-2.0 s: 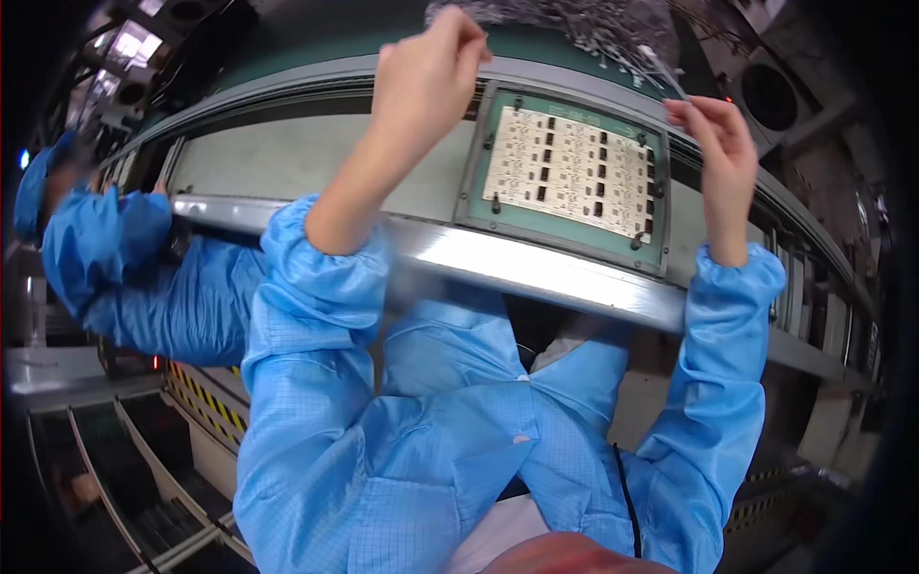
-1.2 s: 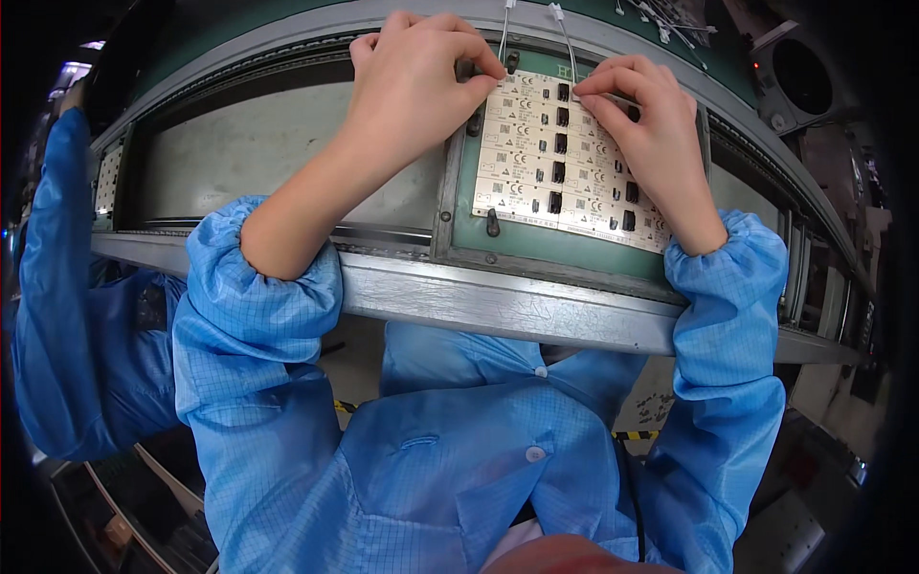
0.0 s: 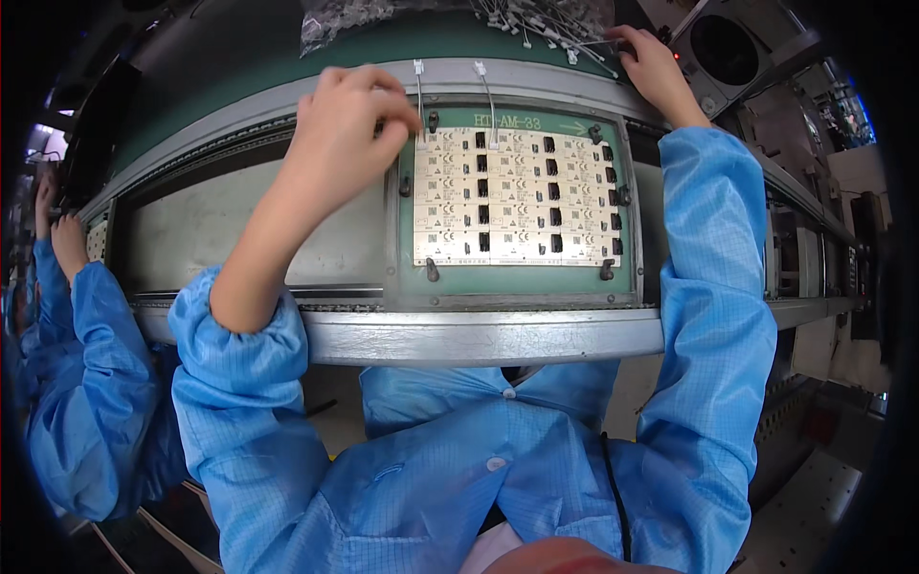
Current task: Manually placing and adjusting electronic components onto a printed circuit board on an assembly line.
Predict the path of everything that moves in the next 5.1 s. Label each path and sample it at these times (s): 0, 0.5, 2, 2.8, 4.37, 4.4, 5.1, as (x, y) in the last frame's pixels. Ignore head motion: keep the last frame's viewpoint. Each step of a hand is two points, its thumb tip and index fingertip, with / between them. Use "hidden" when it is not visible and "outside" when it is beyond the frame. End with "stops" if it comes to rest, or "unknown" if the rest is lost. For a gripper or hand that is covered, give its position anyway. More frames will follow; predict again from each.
white wire with connector: hidden (634, 37) hidden hidden (559, 69) (560, 69) (560, 105)
white wire with connector: hidden hidden (413, 105) (409, 123) (418, 134) stops
left hand: (399, 123)/(412, 116) (495, 24)/(492, 22) (401, 164)/(400, 164) (396, 199)/(404, 181) (347, 13)/outside (347, 12)/outside (400, 81)/(423, 48)
right hand: (625, 48)/(611, 29) (669, 50)/(665, 40) (637, 47)/(638, 37) (632, 60)/(626, 46) (604, 85)/(597, 68) (598, 87)/(593, 72) (570, 146)/(570, 133)

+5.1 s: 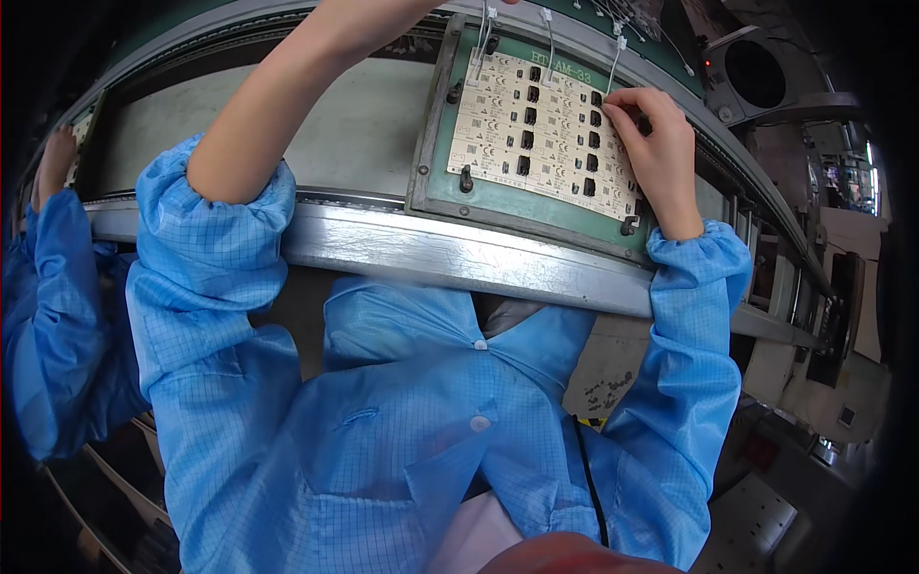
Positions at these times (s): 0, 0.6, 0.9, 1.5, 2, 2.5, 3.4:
left hand: outside outside outside outside outside outside (530, 6)/(533, 0)
right hand: (614, 107)/(616, 95) (617, 113)/(613, 102) (624, 122)/(614, 106) (617, 109)/(613, 100) (644, 124)/(612, 100) (625, 116)/(616, 101) (620, 107)/(621, 98)

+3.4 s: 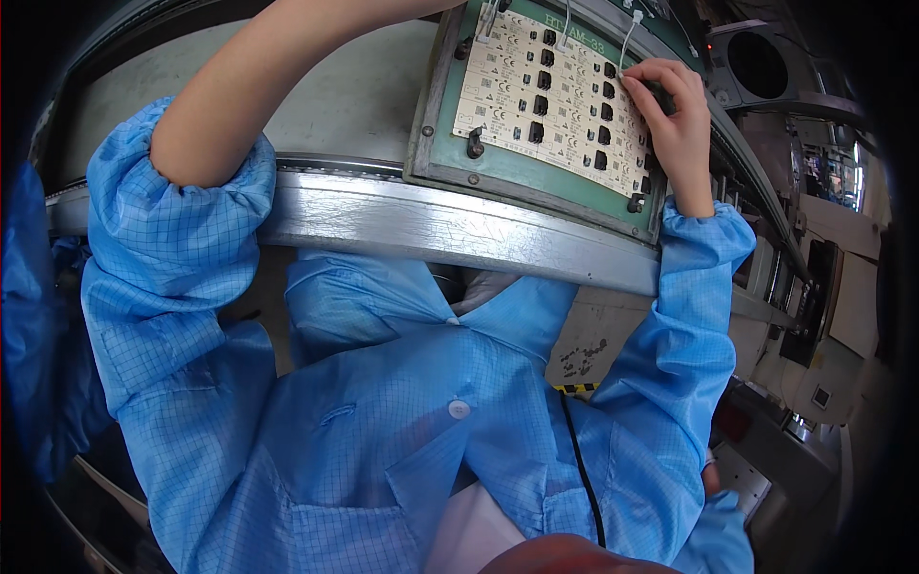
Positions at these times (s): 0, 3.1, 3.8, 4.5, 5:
white wire with connector: (626, 43) hidden hidden (656, 42) (656, 42)
white wire with connector: hidden hidden hidden (482, 4) outside
left hand: outside (538, 6)/outside (476, 28)/(470, 27) (437, 34)/(449, 24) (448, 8)/(465, 2)
right hand: (630, 82)/(632, 73) (716, 48)/(717, 40) (714, 50)/(714, 42) (727, 49)/(733, 53) (722, 27)/(729, 30)

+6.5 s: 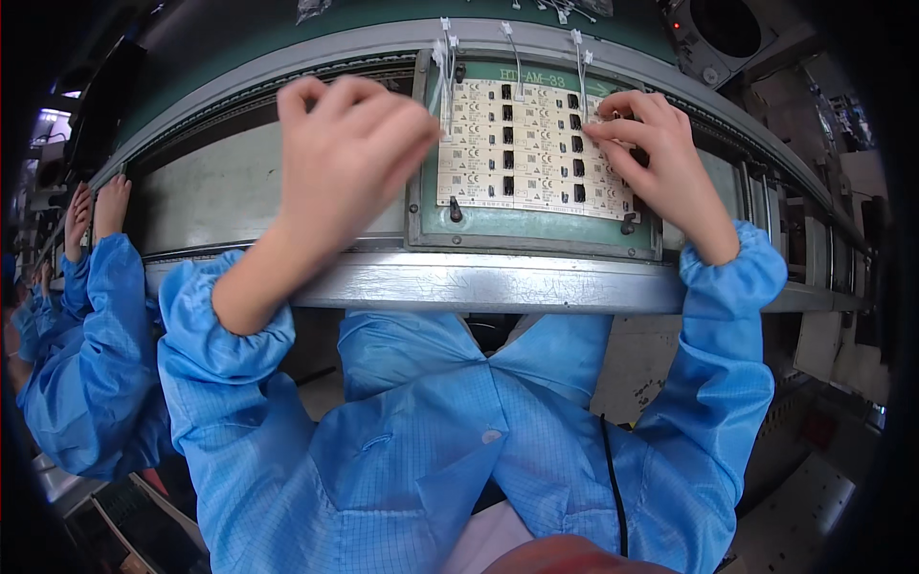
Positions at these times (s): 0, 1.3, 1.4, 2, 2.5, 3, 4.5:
white wire with connector: (584, 88) (598, 59) stops
white wire with connector: (437, 90) (447, 114) (450, 123) stops
white wire with connector: hidden hidden hidden (510, 82) (536, 75) (532, 69) (524, 72)
left hand: (429, 130)/(422, 125) (438, 172)/(443, 165) (437, 181)/(448, 165) outside outside (440, 88)/(444, 70) (427, 198)/(442, 190)
right hand: (609, 133)/(601, 123) outside outside/(695, 1) (549, 98)/(552, 85) (539, 102)/(550, 95) (542, 111)/(539, 104) outside

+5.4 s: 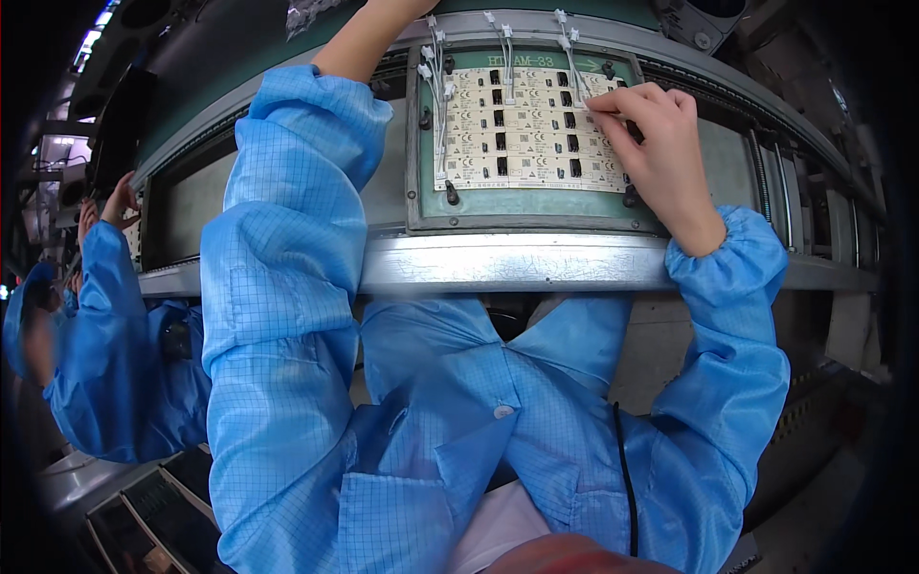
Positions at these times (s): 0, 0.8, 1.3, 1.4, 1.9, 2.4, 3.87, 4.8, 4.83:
white wire with connector: (576, 73) (577, 101) stops
white wire with connector: hidden (506, 62) (514, 73) (511, 77) (511, 81) (505, 80) (512, 97) stops
left hand: outside (523, 119)/(518, 114) (508, 120)/(511, 113) (504, 125)/(506, 117) (494, 132)/(492, 131) (490, 125)/(493, 120) outside (535, 151)/(541, 136) (533, 151)/(539, 135)
right hand: (602, 118)/(595, 103) (581, 18)/(576, 8) (531, 4)/outside (529, 3)/outside outside outside (590, 155)/(589, 149) (556, 18)/(562, 13) (546, 18)/(555, 14)

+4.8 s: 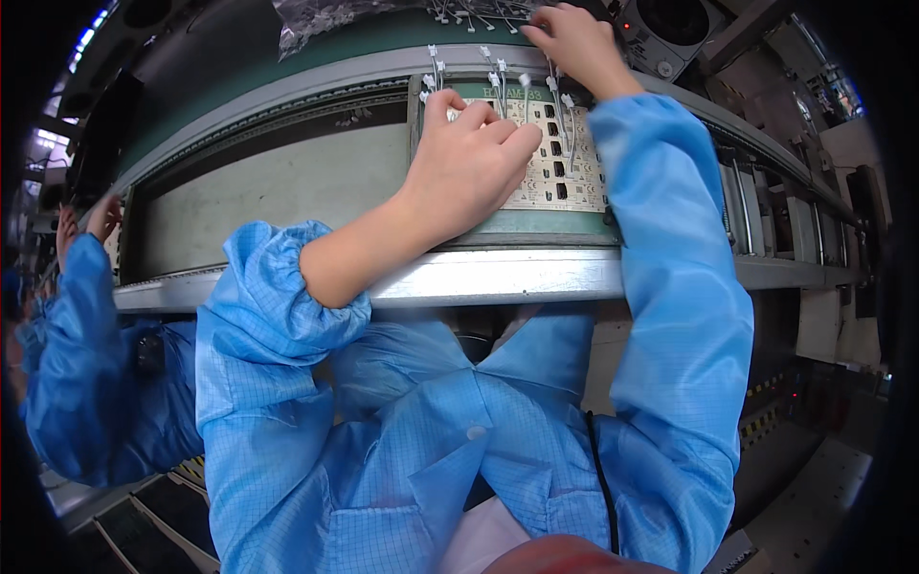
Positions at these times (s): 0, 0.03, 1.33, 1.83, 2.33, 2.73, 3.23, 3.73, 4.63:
white wire with connector: (526, 100) (518, 103) (511, 128) (511, 126) (507, 130) (507, 130) (507, 130) (507, 130) hidden
white wire with connector: hidden hidden hidden hidden hidden (602, 115) (624, 128) (591, 142) (583, 141)
left hand: (520, 161)/(527, 146) (518, 161)/(525, 145) (486, 173)/(486, 167) (491, 172)/(491, 166) (504, 194)/(500, 185) (499, 48)/(517, 40) (484, 31)/(487, 24) outside (531, 125)/(531, 112)
right hand: (540, 31)/(546, 27) (531, 32)/(539, 28) (614, 41)/(622, 42) (611, 47)/(616, 46) (652, 48)/(653, 51) (636, 134)/(634, 125) (638, 151)/(639, 141) (610, 176)/(613, 165) (604, 183)/(599, 174)

